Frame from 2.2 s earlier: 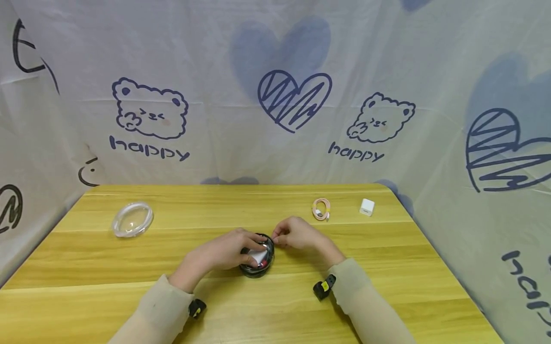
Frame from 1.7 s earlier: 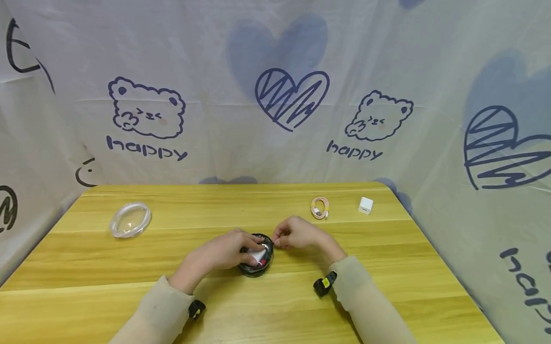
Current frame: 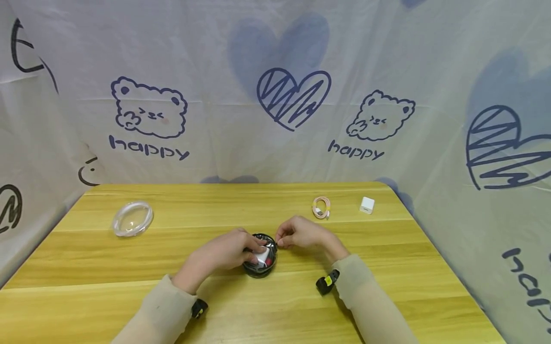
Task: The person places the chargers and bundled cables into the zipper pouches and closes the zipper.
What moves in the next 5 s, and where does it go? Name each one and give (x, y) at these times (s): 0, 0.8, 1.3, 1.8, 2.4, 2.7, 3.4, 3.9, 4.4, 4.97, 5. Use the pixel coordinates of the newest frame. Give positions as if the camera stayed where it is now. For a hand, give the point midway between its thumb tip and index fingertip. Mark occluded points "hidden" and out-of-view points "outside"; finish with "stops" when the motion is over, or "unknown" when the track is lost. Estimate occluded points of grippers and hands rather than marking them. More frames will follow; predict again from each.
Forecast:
black round zipper pouch: (260, 255) (259, 255) (259, 255) (259, 256) (259, 256) (258, 255) (231, 223) (216, 207) (214, 204) stops
left hand: (261, 250) (261, 251) (259, 251) (259, 241) (255, 246) (253, 244) (229, 218) (211, 201) (209, 198) (204, 196) (204, 196)
right hand: (276, 240) (279, 239) (277, 239) (272, 232) (262, 251) (259, 248) (237, 217) (222, 201) (221, 198) (224, 196) (224, 195)

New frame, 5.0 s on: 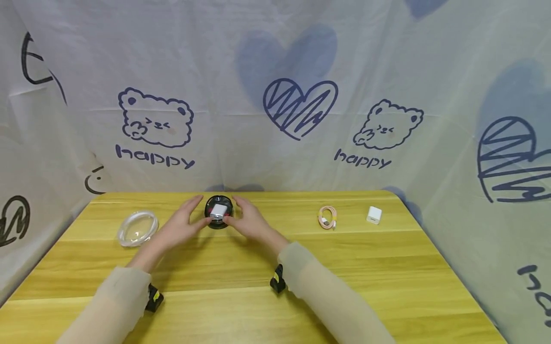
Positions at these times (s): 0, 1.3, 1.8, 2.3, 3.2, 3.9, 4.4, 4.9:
clear round zipper pouch: (138, 229) (138, 229) (144, 230) (153, 236) (187, 246) (240, 255) (262, 266) (265, 269)
left hand: (209, 204) (141, 210) (148, 216) (155, 224) (189, 241) (237, 248) (260, 261) (265, 266)
right hand: (229, 203) (179, 222) (166, 230) (169, 234) (201, 242) (250, 248) (271, 260) (276, 261)

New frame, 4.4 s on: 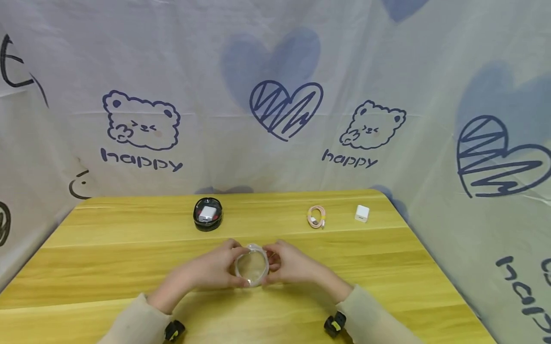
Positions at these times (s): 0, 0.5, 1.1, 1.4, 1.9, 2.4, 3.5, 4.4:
coiled pink cable: (316, 217) (316, 217) (316, 217) (316, 217) (316, 217) (316, 218) (306, 220) (277, 235)
left hand: (250, 261) (255, 266) (258, 262) (257, 264) (256, 261) (255, 258) (254, 255) (251, 250)
right hand: (261, 260) (266, 261) (299, 213) (309, 206) (311, 210) (310, 214) (301, 217) (273, 231)

